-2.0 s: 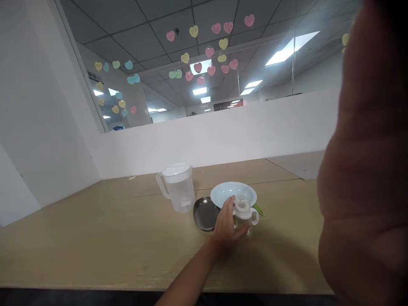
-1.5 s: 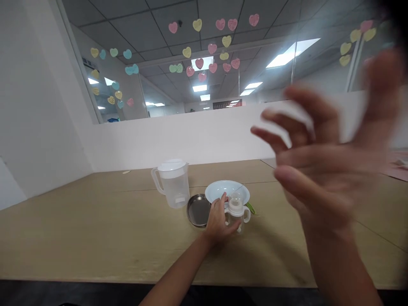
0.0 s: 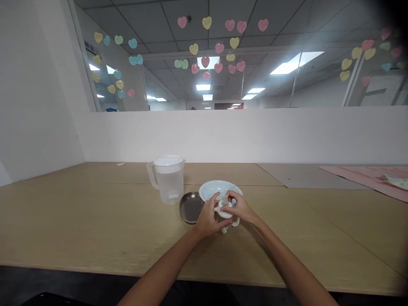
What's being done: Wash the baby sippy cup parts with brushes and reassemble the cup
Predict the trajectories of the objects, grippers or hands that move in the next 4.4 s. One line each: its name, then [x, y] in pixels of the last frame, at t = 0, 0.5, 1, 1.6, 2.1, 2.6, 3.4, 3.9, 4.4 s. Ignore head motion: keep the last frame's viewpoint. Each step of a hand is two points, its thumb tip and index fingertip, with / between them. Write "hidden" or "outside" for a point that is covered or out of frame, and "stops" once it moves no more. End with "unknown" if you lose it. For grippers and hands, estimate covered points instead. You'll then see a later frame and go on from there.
white screw collar ring: [225, 208] [224, 207] [224, 207] [246, 180] [241, 183] [242, 183] [243, 184] hidden hidden
translucent silicone nipple: [225, 201] [224, 200] [225, 200] [255, 177] [248, 180] [237, 180] [217, 179] hidden hidden
thin clear weighted straw: hidden hidden hidden [232, 195] [229, 193] hidden hidden [223, 188] [223, 188]
translucent plastic pitcher: [170, 178] [170, 178] [170, 178] [170, 178] [170, 178] [170, 178] [170, 178] [169, 177] [175, 172]
left hand: [232, 222]/[219, 192] [231, 221]/[219, 193] [231, 222]/[220, 193] [231, 220]/[219, 192] [231, 220]/[219, 193] [231, 219]/[222, 195] [219, 177]/[218, 181] [173, 179]/[149, 175] [182, 186]/[161, 176]
right hand: [221, 208]/[226, 202] [232, 196]/[227, 182] [230, 214]/[220, 197] [247, 185]/[246, 175] [242, 183]/[241, 182] unknown

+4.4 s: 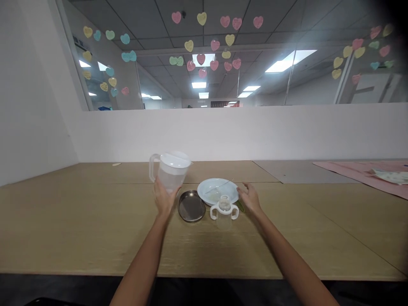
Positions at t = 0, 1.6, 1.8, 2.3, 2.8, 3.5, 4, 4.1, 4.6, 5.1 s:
translucent silicone nipple: hidden hidden hidden hidden hidden [206, 189] [204, 185] [204, 185] [205, 183] [204, 180]
translucent plastic pitcher: [172, 172] [190, 175] [168, 174] [165, 179] stops
yellow sponge brush with green handle: [240, 205] [240, 205] [240, 205] [240, 203] [249, 175] [236, 176] [227, 184] [228, 185] [227, 187] [228, 183]
left hand: [180, 186]/[158, 176] [189, 192]/[170, 175] [178, 185]/[153, 179] [176, 184]/[149, 181] unknown
right hand: [239, 188]/[242, 182] [240, 192]/[238, 191] [246, 190]/[249, 182] [240, 203]/[239, 204] [248, 190]/[248, 188] [245, 190]/[242, 189] [236, 190]/[237, 196] stops

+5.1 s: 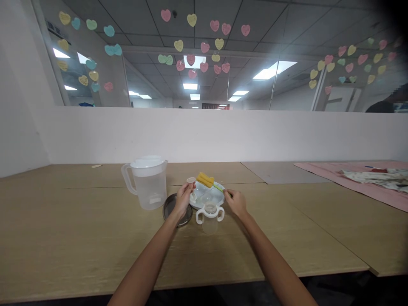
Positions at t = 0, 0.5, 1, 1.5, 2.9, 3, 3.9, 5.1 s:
clear dome cap: hidden hidden hidden [199, 194] [188, 189] [180, 187] hidden hidden
translucent silicone nipple: [191, 182] [176, 178] [177, 197] hidden hidden hidden hidden hidden
thin clear weighted straw: [210, 188] [210, 188] [210, 188] hidden hidden hidden hidden [193, 190]
yellow sponge brush with green handle: [214, 185] [210, 199] [227, 176] [231, 174] [210, 191] [211, 187] [215, 182] [214, 183]
left hand: [193, 183]/[195, 186] [177, 178]/[179, 175] [179, 198]/[178, 200] [201, 194]/[202, 191] [191, 190]/[188, 182] [184, 190]/[179, 180] [195, 198]/[196, 197] [193, 192]/[194, 187]
right hand: [225, 190]/[225, 200] [225, 194]/[226, 200] [234, 188]/[233, 187] [236, 188]/[238, 185] [224, 198]/[224, 197] [226, 195]/[225, 195] stops

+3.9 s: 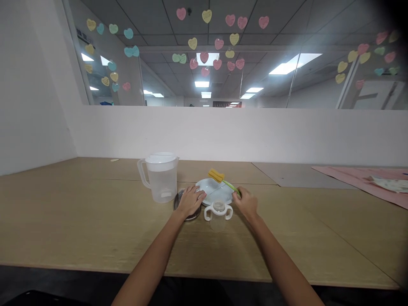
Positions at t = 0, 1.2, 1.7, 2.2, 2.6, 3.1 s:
yellow sponge brush with green handle: [224, 181] [224, 182] [218, 189] [221, 180] [220, 186] [222, 190]
left hand: [204, 195]/[205, 194] [203, 189]/[204, 184] [193, 183]/[193, 180] [196, 190]/[190, 178] [196, 187]/[191, 177] [205, 192]/[201, 185]
right hand: [236, 192]/[237, 194] [236, 193]/[235, 195] [233, 198]/[229, 199] [233, 189]/[231, 187] [236, 187]/[235, 187] [237, 183]/[233, 188]

